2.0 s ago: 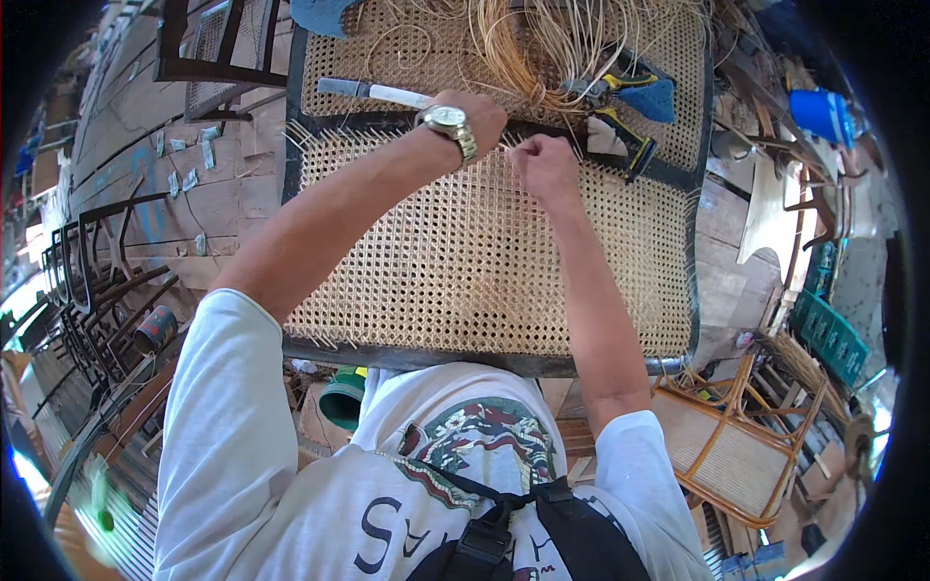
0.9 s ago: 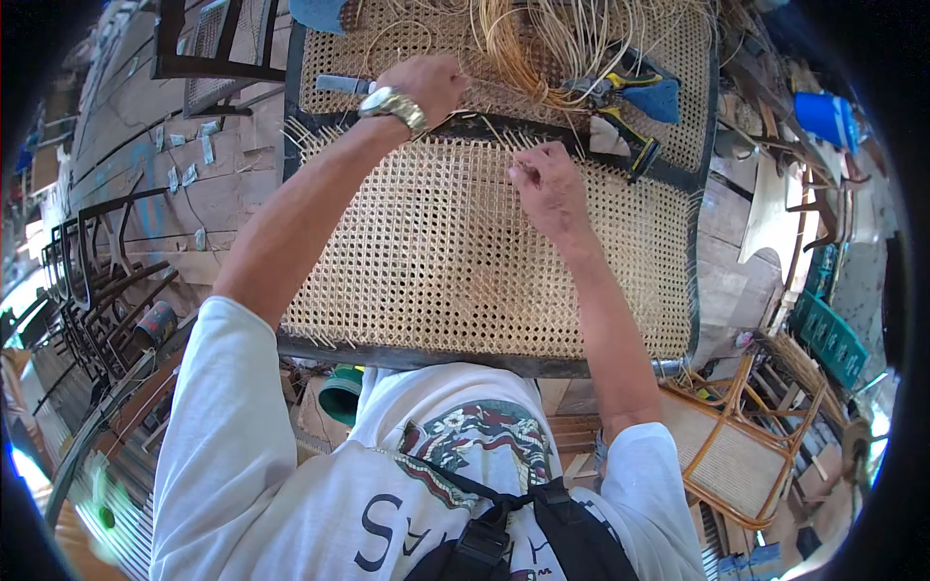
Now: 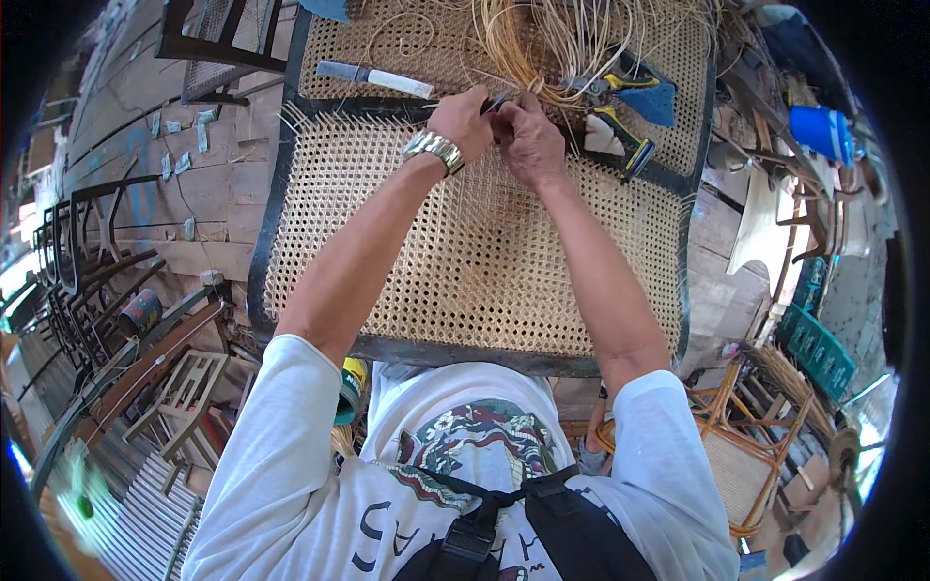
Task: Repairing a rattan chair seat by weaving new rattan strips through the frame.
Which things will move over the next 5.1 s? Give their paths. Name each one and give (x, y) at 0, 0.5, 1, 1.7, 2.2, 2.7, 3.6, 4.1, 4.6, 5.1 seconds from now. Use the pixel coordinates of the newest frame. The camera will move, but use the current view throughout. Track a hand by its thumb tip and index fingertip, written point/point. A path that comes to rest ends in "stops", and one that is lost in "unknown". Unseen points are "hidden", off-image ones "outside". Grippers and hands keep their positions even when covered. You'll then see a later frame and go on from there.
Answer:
small flat metal blade tool: (494, 102) (413, 153) (445, 144) (452, 151) (460, 97) (486, 99) (434, 66) (510, 265) (608, 322) (648, 316)
thin rattan strip: hidden hidden (646, 362) (646, 362) (646, 362) (646, 362) (646, 362) (646, 362) (649, 382) (657, 371)
left hand: (486, 114)/(479, 108) (442, 123)/(452, 127) (474, 122)/(481, 126) (484, 123)/(489, 134) (480, 98)/(457, 110) (491, 113)/(475, 107) (449, 88)/(430, 75) (540, 231)/(549, 233) (615, 306)/(620, 289) (652, 320)/(656, 309)
right hand: (497, 129)/(501, 120) (519, 188)/(528, 144) (663, 253)/(683, 243) (656, 250)/(682, 240) (659, 246)/(684, 237) (659, 245)/(686, 235) (585, 448)/(573, 442) (656, 378)/(652, 362) (647, 424)/(649, 418) (639, 358)/(640, 356)

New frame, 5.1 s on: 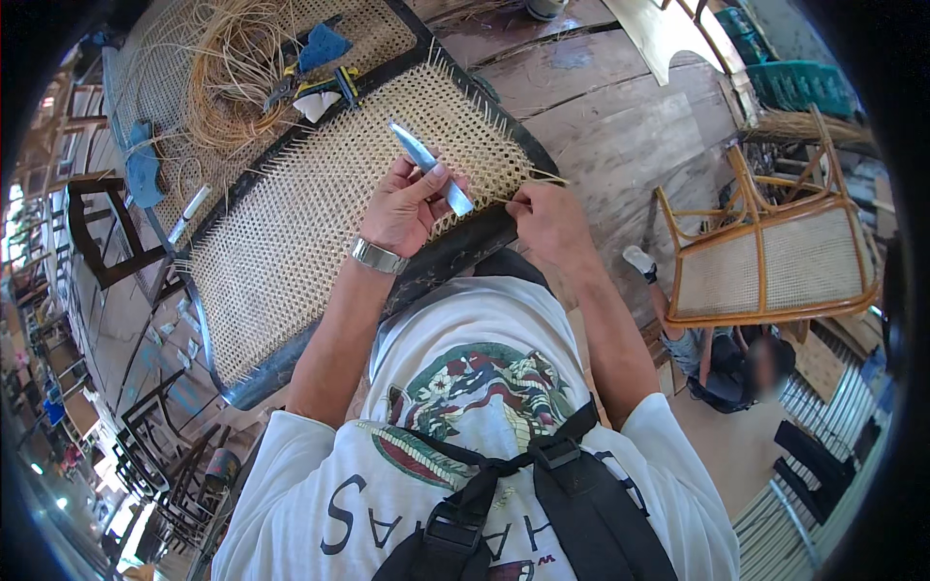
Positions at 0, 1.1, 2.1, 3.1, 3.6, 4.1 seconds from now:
small flat metal blade tool: (430, 168) (463, 166) (499, 204) (499, 185) (486, 187) hidden
thin rattan strip: (504, 200) (506, 201) (512, 207) (495, 216) (566, 235) (580, 242)
left hand: (436, 168)/(435, 156) (481, 163)/(478, 162) (508, 207)/(511, 196) (483, 194)/(488, 189) (484, 195)/(481, 188) (486, 192)/(476, 188)
right hand: (513, 208)/(520, 206) (520, 198)/(523, 197) (515, 214)/(517, 212) (503, 212)/(502, 196) (570, 241)/(582, 216) (575, 245)/(586, 223)

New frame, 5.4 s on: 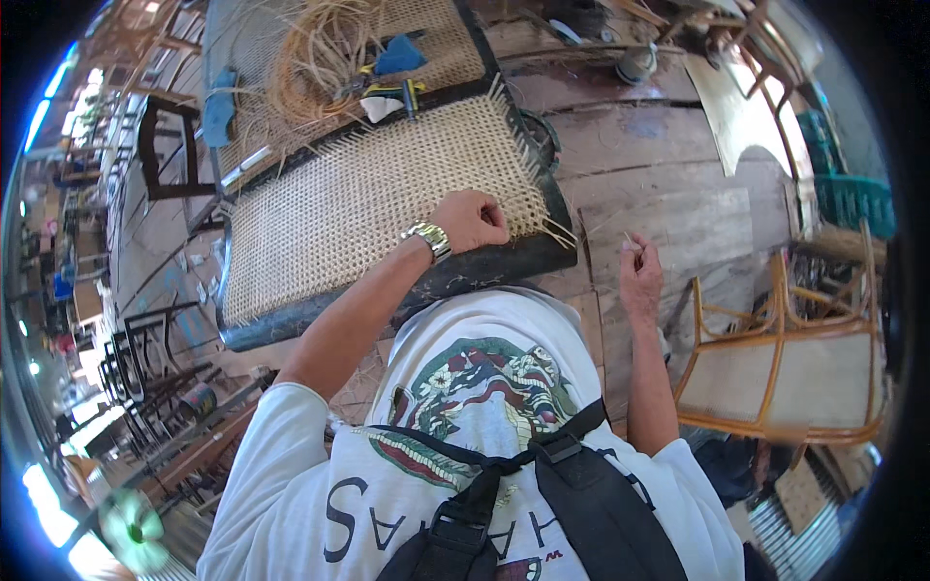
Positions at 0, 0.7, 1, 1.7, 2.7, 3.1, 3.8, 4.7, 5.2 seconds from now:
small flat metal blade tool: hidden (456, 239) (399, 218) (451, 243) hidden hidden hidden (482, 233) (477, 231)
thin rattan strip: (625, 238) (496, 264) (479, 263) (471, 268) (497, 233) (493, 231) (497, 231) (503, 234) (493, 231)
left hand: (503, 235)/(495, 230) (484, 259)/(484, 251) (415, 221)/(419, 223) (464, 269)/(460, 265) (466, 233)/(462, 234) (475, 234)/(463, 237) (482, 232)/(468, 234) (480, 235)/(466, 233) (468, 231)/(451, 230)
right hand: (626, 244)/(633, 236) (506, 259)/(498, 257) (518, 294)/(517, 290) (479, 276)/(479, 270) (515, 228)/(522, 227) (513, 226)/(521, 227) (513, 227)/(519, 227) (513, 225)/(519, 226) (505, 224)/(511, 219)

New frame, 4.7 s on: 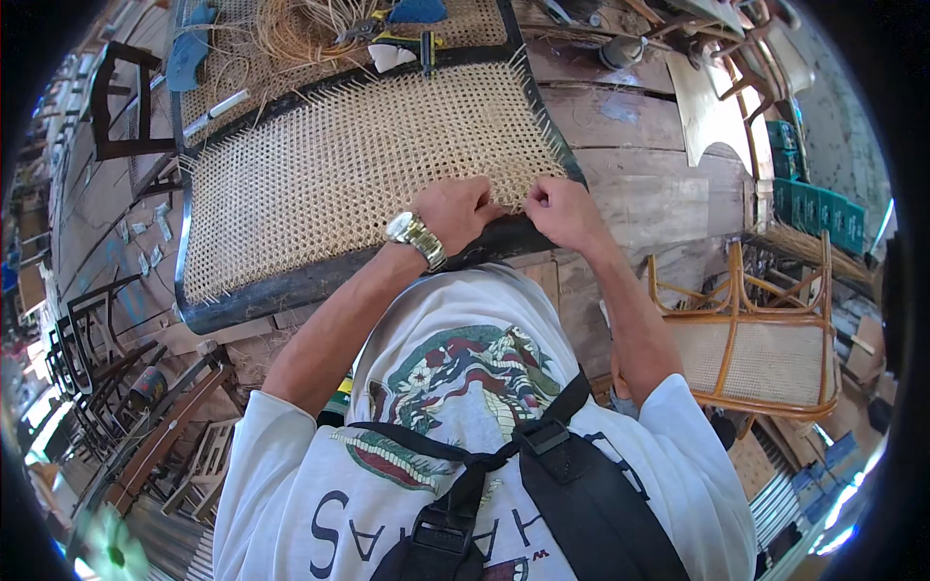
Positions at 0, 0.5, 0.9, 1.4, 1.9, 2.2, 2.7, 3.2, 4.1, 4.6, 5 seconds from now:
small flat metal blade tool: (498, 208) (496, 206) (495, 195) (494, 201) (493, 207) (488, 204) (479, 197) (470, 191) (435, 154) (480, 118) (476, 169)
thin rattan strip: (516, 211) (509, 206) (508, 201) (511, 207) (507, 208) (509, 206) (499, 206) (504, 211) (522, 218) (546, 226) (532, 218)
left hand: (497, 210)/(479, 207) (489, 205)/(467, 202) (494, 194)/(468, 190) (487, 207)/(476, 206) (481, 205)/(466, 208) (485, 206)/(475, 206) (496, 206)/(471, 196) (478, 222)/(450, 209) (428, 169)/(414, 168) (492, 142)/(479, 126) (471, 177)/(449, 176)
right hand: (529, 203)/(532, 204) (524, 202)/(528, 197) (523, 201)/(529, 200) (525, 202)/(526, 200) (518, 200)/(523, 195) (524, 204)/(532, 199) (511, 202)/(514, 196) (522, 202)/(529, 204) (553, 232)/(550, 231) (573, 195)/(568, 175) (534, 194)/(539, 193)

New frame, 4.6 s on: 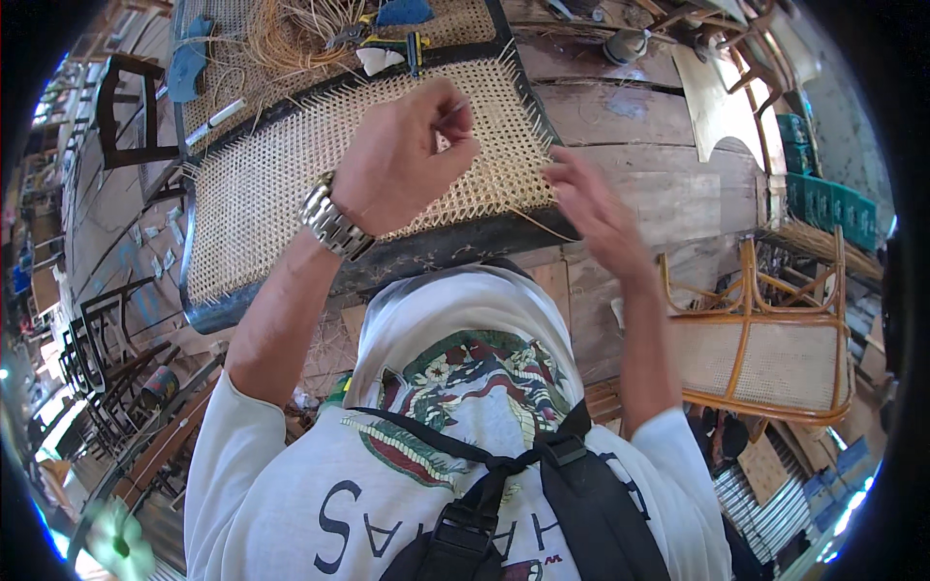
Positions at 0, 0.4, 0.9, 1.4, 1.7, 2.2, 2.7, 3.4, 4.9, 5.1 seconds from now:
small flat metal blade tool: (450, 113) (464, 166) (475, 177) (484, 188) (490, 194) (274, 80) hidden hidden hidden hidden
thin rattan strip: (535, 222) (525, 215) (518, 209) (500, 204) (508, 197) (527, 223) (527, 223) (527, 223) (517, 216) (521, 218)
left hand: (464, 137)/(451, 121) (458, 174)/(437, 174) (475, 190)/(463, 186) (474, 196)/(459, 196) (487, 193)/(460, 191) (291, 100)/(267, 110) outside unknown
right hand: (562, 189)/(557, 168) (525, 190)/(532, 189) (530, 187)/(536, 189) (513, 193)/(521, 195) (507, 199)/(511, 197) (576, 217)/(588, 196) (604, 217)/(602, 222) (610, 236)/(601, 238) (532, 236)/(537, 244) (534, 228)/(539, 239)

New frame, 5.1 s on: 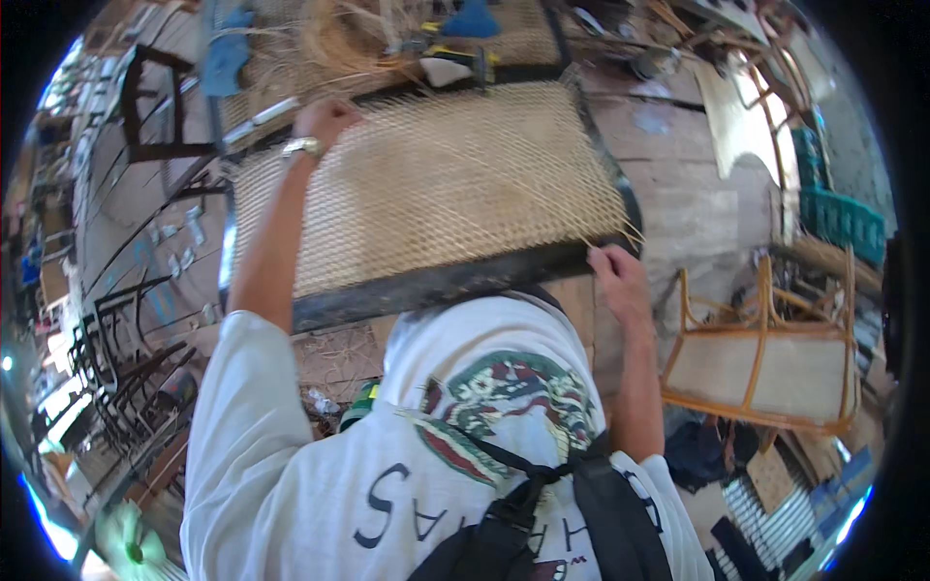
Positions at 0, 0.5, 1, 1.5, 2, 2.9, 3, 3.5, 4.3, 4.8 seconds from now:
small flat metal blade tool: hidden (345, 120) (345, 91) (380, 87) hidden hidden hidden hidden hidden (534, 210)
thin rattan strip: hidden hidden hidden (600, 262) (618, 291) (602, 265) (600, 265) (599, 258) (603, 262) (553, 219)
left hand: (360, 116)/(351, 116) (360, 126)/(350, 133) (348, 101)/(339, 99) (378, 89)/(375, 101) (567, 305)/(580, 297) (539, 206)/(532, 199) (540, 205)/(531, 199) (534, 209)/(521, 206) (459, 139)/(436, 141) (542, 226)/(532, 211)
right hand: (594, 252)/(596, 261) (521, 203)/(527, 198) (474, 171)/(479, 173) (754, 207)/(752, 210) (655, 182)/(651, 181) (585, 210)/(590, 208) (583, 208)/(587, 206) (577, 213)/(582, 210) (587, 221)/(596, 222) (564, 216)/(569, 213)

